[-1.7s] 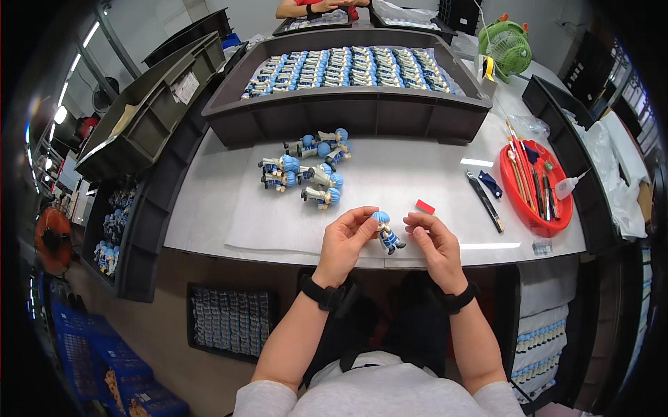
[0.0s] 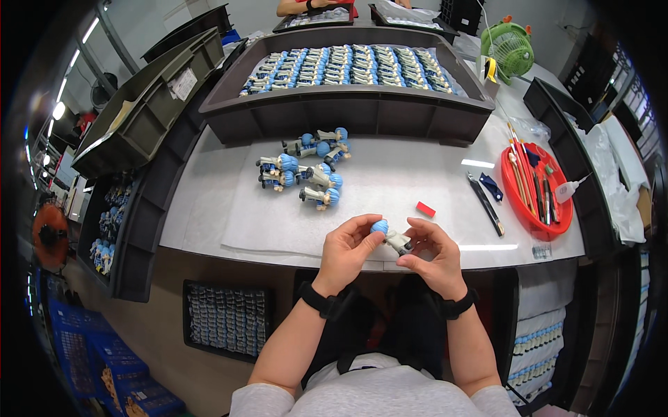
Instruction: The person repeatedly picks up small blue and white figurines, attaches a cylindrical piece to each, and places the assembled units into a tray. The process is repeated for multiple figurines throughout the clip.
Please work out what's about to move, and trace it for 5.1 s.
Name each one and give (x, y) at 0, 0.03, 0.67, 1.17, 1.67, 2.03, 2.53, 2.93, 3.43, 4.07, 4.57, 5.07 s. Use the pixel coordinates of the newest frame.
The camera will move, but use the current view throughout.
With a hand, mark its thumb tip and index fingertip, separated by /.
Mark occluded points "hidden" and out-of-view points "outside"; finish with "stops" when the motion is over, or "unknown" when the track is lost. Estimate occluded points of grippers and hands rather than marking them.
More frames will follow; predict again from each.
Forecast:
blue-haired figurine in white coat: (391, 237) (391, 237) (389, 235) (389, 238) (387, 239) (388, 239) (389, 240) (390, 242) (535, 279) (515, 330) hidden hidden
left hand: (380, 234)/(382, 215) (379, 232)/(381, 214) (375, 228)/(380, 213) (378, 237)/(379, 211) (378, 241)/(379, 212) (379, 241)/(379, 213) (379, 242)/(381, 214) (378, 245)/(381, 215) (354, 230)/(353, 208) (352, 228)/(353, 210) (392, 259)/(402, 241) (333, 205)/(337, 190)
right hand: (395, 262)/(408, 221) (396, 262)/(409, 221) (402, 254)/(407, 225) (409, 244)/(407, 226) (406, 255)/(402, 238) (406, 256)/(403, 237) (409, 253)/(404, 235) (401, 253)/(401, 235) (526, 289)/(533, 275) (510, 334)/(513, 331) (530, 301)/(532, 295) (444, 288)/(444, 278)

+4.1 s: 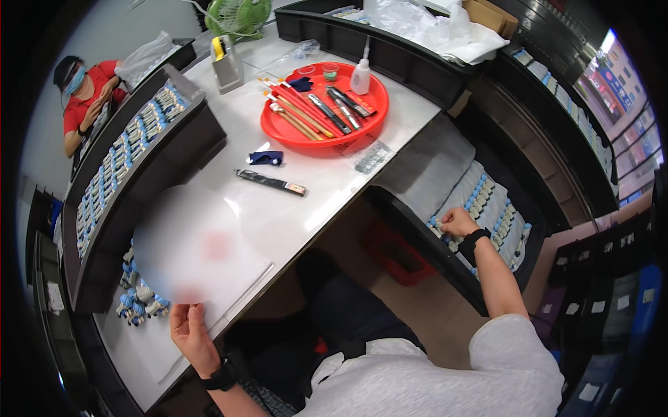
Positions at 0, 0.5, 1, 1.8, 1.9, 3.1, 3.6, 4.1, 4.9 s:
blue-haired figurine in white coat: (151, 291) (151, 291) (151, 288) (205, 291) stops
left hand: (193, 308)/(184, 293) (220, 315)/(210, 299) (174, 300)/(165, 288) (195, 292)/(195, 275) (194, 292)/(194, 274) (201, 297)/(192, 278) (200, 296)/(194, 280) (209, 302)/(194, 282) (207, 301)/(195, 284)
right hand: (442, 230)/(444, 224) (423, 199)/(420, 192) (293, 290)/(285, 283) (226, 290)/(210, 267) (227, 291)/(210, 267) (231, 305)/(212, 267) (229, 302)/(211, 268) (233, 298)/(211, 266) (234, 294)/(211, 270)

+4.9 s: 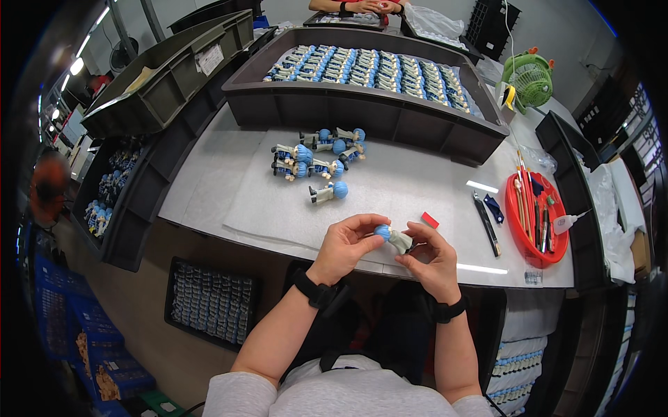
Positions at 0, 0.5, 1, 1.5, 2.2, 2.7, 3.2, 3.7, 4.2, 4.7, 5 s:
blue-haired figurine in white coat: (394, 238) (395, 237) (530, 315) (497, 353) hidden hidden hidden hidden hidden hidden hidden
blue-haired figurine in white coat: (329, 192) (329, 192) (329, 192) (329, 192) (329, 192) (326, 184) (388, 223) (381, 231) (387, 231) stops
left hand: (382, 241)/(388, 220) (380, 240)/(385, 220) (357, 228)/(363, 213) (354, 227)/(360, 211) (394, 257)/(404, 236) (338, 214)/(346, 201) (376, 218)/(384, 197) (372, 219)/(378, 205) (375, 219)/(380, 207) (373, 222)/(381, 205) (378, 228)/(381, 207)
right hand: (399, 258)/(408, 227) (404, 251)/(409, 232) (528, 324)/(536, 317) (496, 355)/(500, 352) (503, 313)/(508, 303) (408, 295)/(410, 278) (395, 242)/(405, 212) (389, 249)/(394, 224) (388, 254)/(398, 220) (390, 252)/(401, 220) (386, 256)/(402, 219)

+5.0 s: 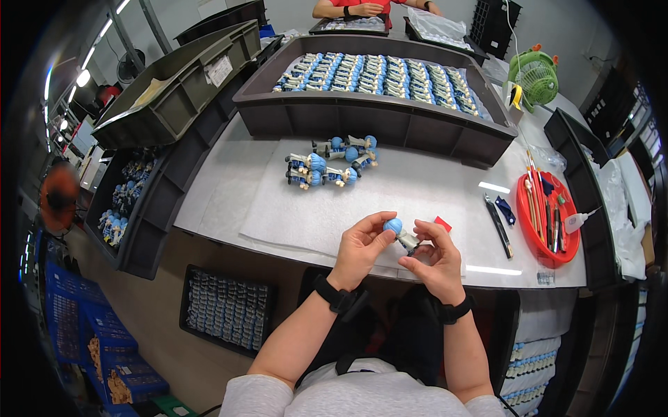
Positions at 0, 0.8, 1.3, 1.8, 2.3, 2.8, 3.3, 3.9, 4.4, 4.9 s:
blue-haired figurine in white coat: (402, 236) (403, 235) (406, 235) (405, 242) (410, 251) (412, 254) (414, 256) (409, 257) (411, 257) (403, 244)
small red eraser block: (443, 224) (443, 224) (443, 224) (441, 233) (440, 241) (439, 250) (434, 249) (422, 250) (433, 246) (439, 221)
left hand: (392, 233)/(395, 213) (393, 234)/(394, 212) (403, 247)/(399, 220) (410, 251)/(403, 234) (411, 258)/(410, 239) (413, 263)/(414, 243) (412, 263)/(415, 244) (412, 263)/(414, 244) (411, 263)/(414, 245) (405, 250)/(405, 222)
right hand: (401, 260)/(415, 223) (403, 257)/(415, 224) (411, 248)/(416, 225) (427, 246)/(430, 222) (448, 239)/(442, 228) (439, 256)/(440, 243) (436, 252)/(443, 237) (431, 250)/(438, 242) (434, 249)/(440, 244) (443, 232)/(449, 218)

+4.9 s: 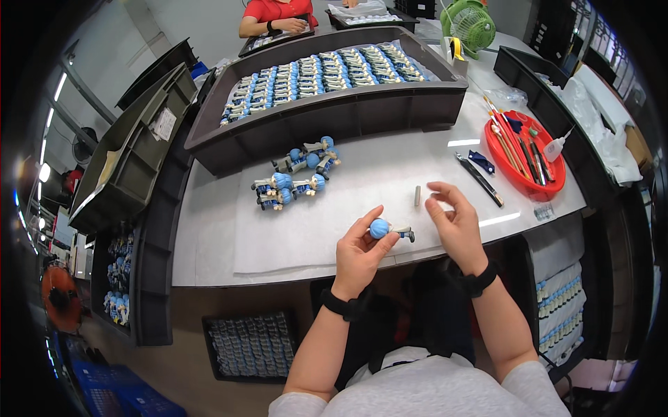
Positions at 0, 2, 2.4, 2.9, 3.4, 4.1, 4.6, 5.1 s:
blue-haired figurine in white coat: (389, 230) (391, 226) (390, 225) (391, 224) (391, 225) (390, 225) (548, 237) (545, 294)
left hand: (394, 236)/(384, 208) (382, 232)/(378, 208) (380, 233)/(379, 208) (381, 230)/(376, 206) (381, 231)/(378, 207) (377, 232)/(376, 209) (358, 230)/(354, 209) (352, 228)/(350, 210)
right hand: (424, 206)/(426, 190) (399, 247)/(401, 211) (399, 247)/(400, 210) (400, 242)/(401, 210) (400, 243)/(401, 211) (400, 242)/(399, 214) (547, 247)/(551, 232) (542, 296)/(547, 294)

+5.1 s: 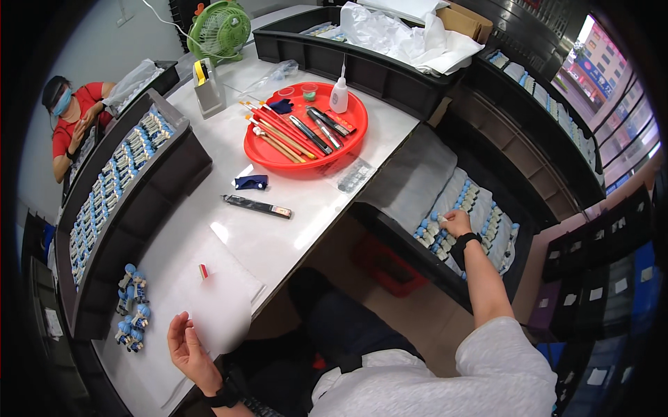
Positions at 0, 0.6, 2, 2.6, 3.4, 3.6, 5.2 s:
blue-haired figurine in white coat: (122, 332) (122, 332) (179, 321) stops
left hand: (187, 329)/(177, 315) (202, 322)/(193, 310) (170, 322)/(164, 304) (180, 328)/(168, 310) stops
right hand: (439, 225)/(444, 218) (414, 199)/(413, 191) (198, 328)/(184, 310) (204, 322)/(187, 312) (204, 319)/(188, 311) unknown

